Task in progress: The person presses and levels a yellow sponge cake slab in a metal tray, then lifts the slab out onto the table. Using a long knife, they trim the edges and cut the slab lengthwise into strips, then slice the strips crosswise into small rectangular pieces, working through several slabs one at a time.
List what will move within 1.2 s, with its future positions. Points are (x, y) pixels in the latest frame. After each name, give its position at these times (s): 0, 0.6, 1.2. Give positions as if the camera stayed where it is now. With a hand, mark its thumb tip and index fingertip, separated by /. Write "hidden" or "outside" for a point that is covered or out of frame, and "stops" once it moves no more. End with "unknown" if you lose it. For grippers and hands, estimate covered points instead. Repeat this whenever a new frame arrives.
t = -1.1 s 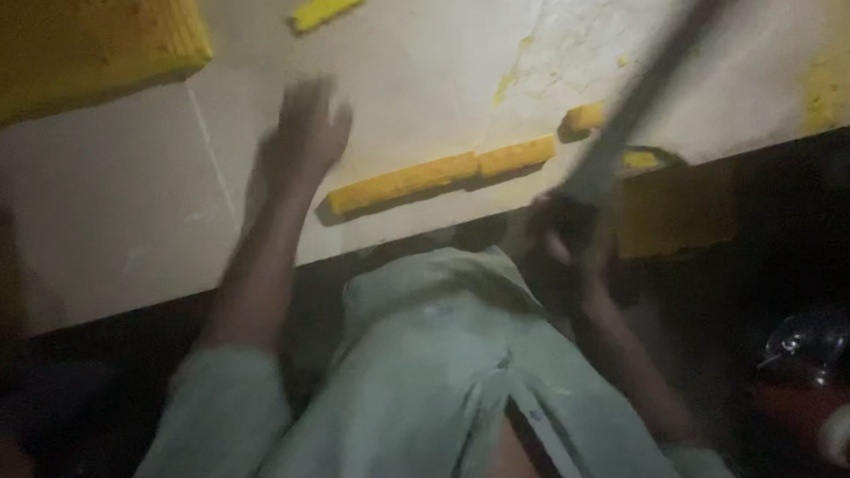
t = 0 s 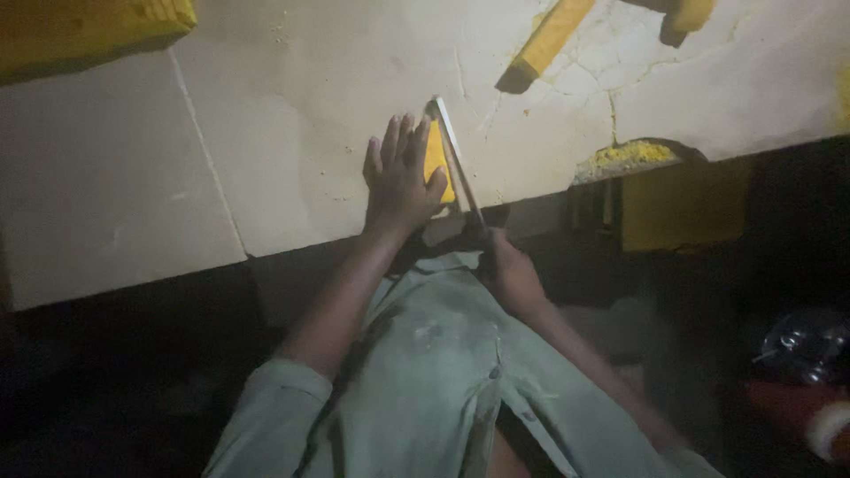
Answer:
long knife: (462, 170) (428, 106) (468, 218)
short yellow cake strip: (437, 162) (436, 142) (442, 162)
left hand: (439, 172)/(420, 115) (433, 151)/(425, 111) (441, 168)/(426, 117)
right hand: (480, 259)/(487, 239) (444, 194)/(457, 171) (480, 303)/(493, 261)

